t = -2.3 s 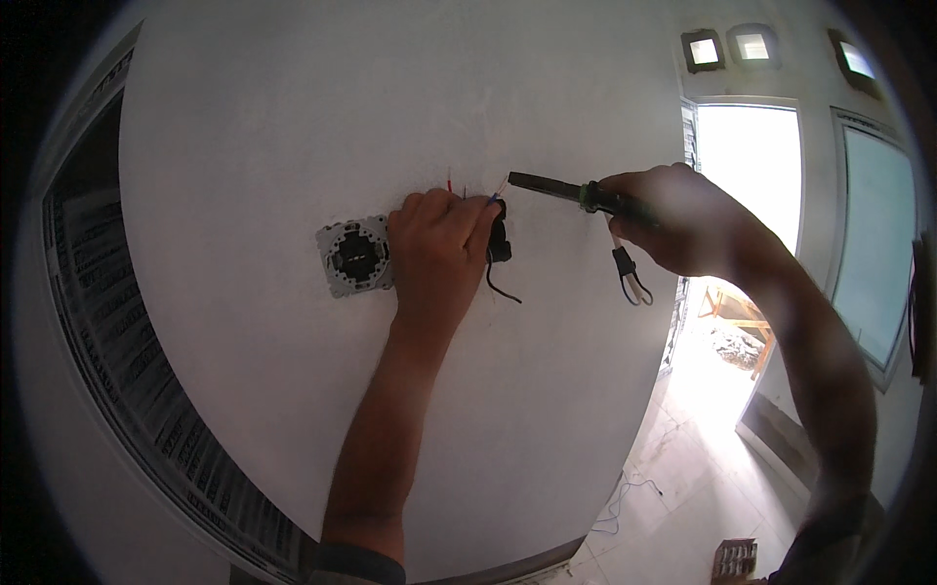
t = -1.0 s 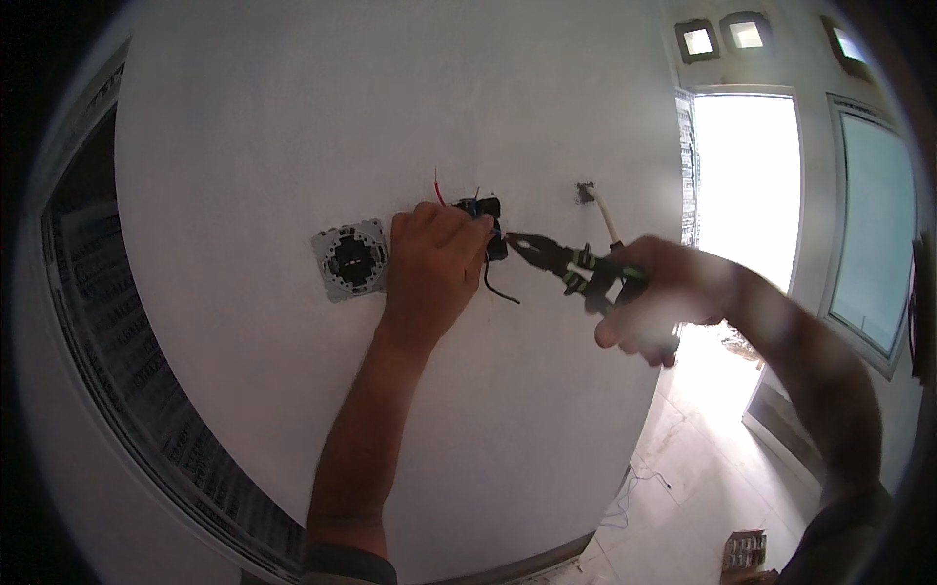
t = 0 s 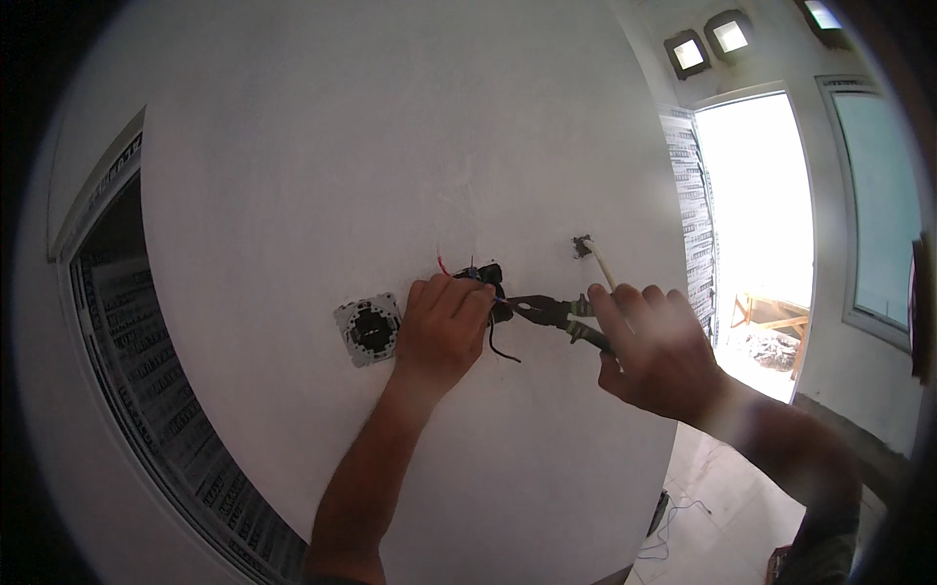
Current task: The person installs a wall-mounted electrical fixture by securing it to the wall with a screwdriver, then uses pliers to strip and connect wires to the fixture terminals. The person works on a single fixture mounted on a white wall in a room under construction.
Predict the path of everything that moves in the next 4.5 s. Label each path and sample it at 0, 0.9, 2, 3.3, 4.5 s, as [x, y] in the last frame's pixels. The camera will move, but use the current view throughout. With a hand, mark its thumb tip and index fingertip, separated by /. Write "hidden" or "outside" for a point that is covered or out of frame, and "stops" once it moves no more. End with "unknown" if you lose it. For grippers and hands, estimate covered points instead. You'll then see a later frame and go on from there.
green and black pliers: [571, 317] [576, 377] [556, 376] [562, 385] [552, 380]
right hand: [617, 348]/[601, 292] [585, 418]/[574, 405] [569, 401]/[545, 411] [570, 421]/[556, 396] [549, 433]/[553, 400]

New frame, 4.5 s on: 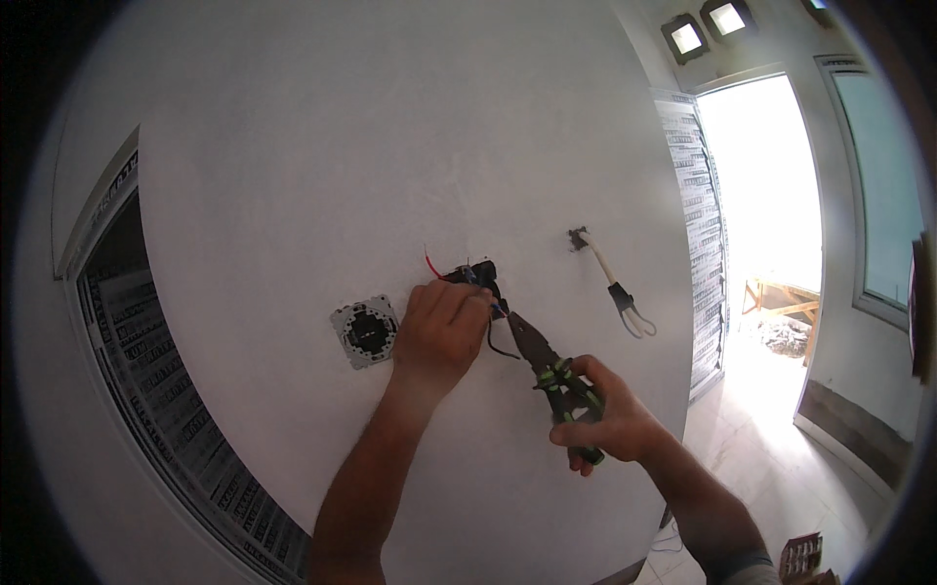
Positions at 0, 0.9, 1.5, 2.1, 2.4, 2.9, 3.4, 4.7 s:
green and black pliers: [553, 376] [557, 360] [547, 365] [559, 353] [548, 369] [549, 367] [558, 352] [558, 365]
right hand: [551, 430]/[556, 396] [564, 387]/[570, 386] [543, 410]/[554, 382] [568, 398]/[581, 341] [561, 404]/[531, 394] [553, 393]/[555, 391] [564, 397]/[584, 343] [574, 398]/[565, 372]

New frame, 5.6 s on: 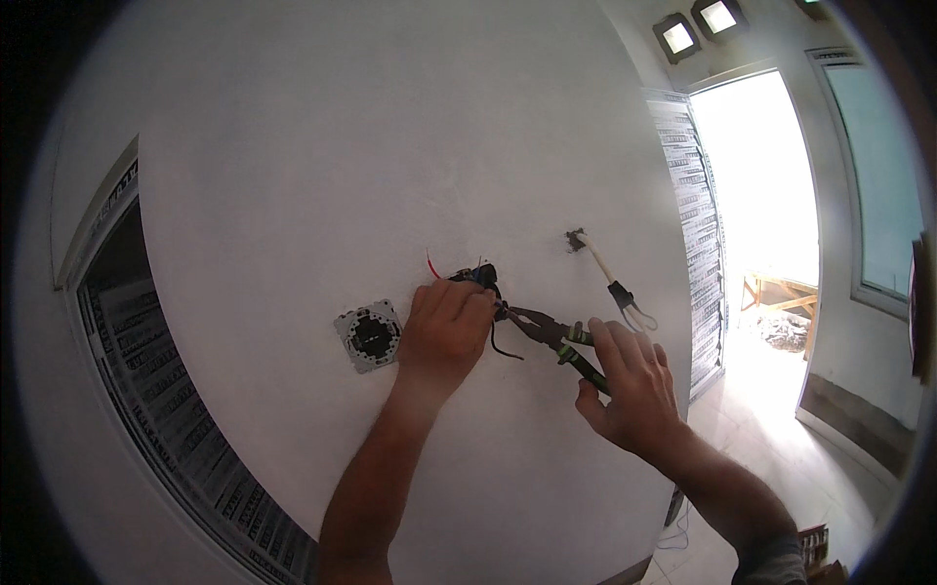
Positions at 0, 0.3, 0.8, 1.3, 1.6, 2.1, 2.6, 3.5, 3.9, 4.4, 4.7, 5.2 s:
green and black pliers: [570, 342] [558, 360] [560, 359] [557, 362] [556, 365] [552, 355] [548, 356] [544, 367] [565, 364] [555, 317] stops
blue wires with stripped ends: [498, 303] [493, 304] [495, 305] [494, 307] [494, 307] [493, 306] [490, 305] [495, 301] [495, 292] [496, 274] stops
left hand: [489, 307]/[488, 298] [487, 307]/[480, 307] [488, 308]/[487, 301] [487, 311]/[488, 298] [486, 308]/[487, 297] [485, 309]/[488, 295] [482, 312]/[488, 297] [487, 308]/[488, 300] [491, 297]/[485, 287] [494, 280]/[485, 282] stops
right hand: [585, 384]/[596, 330] [573, 383]/[561, 381] [592, 362]/[565, 373] [568, 417]/[574, 372] [567, 388]/[563, 378] [563, 377]/[558, 357] [557, 375]/[552, 361] [561, 409]/[543, 405] [576, 394]/[570, 378] [563, 350]/[566, 303] [567, 347]/[568, 299] [565, 352]/[570, 289]

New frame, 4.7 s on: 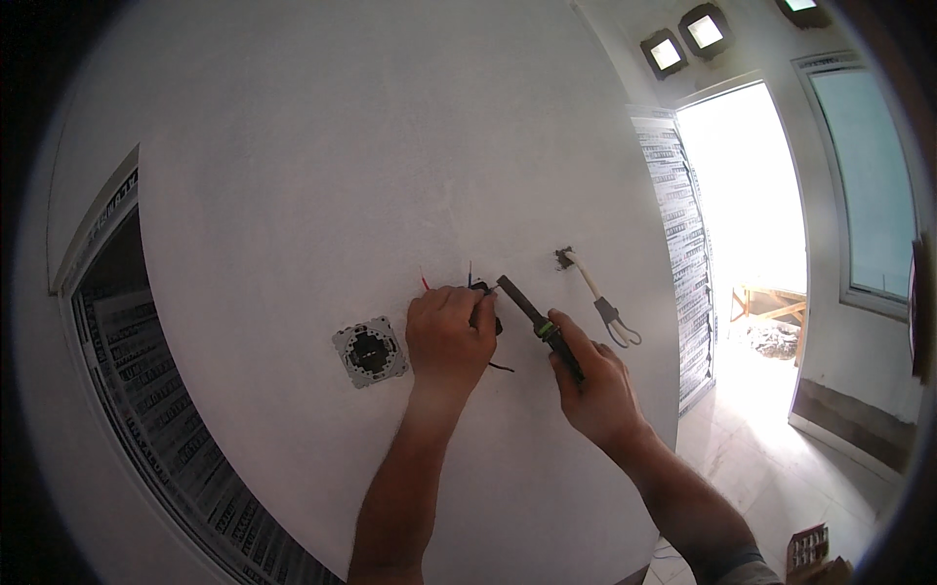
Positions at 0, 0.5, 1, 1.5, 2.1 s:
right hand: [556, 360]/[556, 315] [554, 365]/[558, 305] [549, 363]/[547, 331] [548, 367]/[531, 368] [558, 370]/[575, 314]

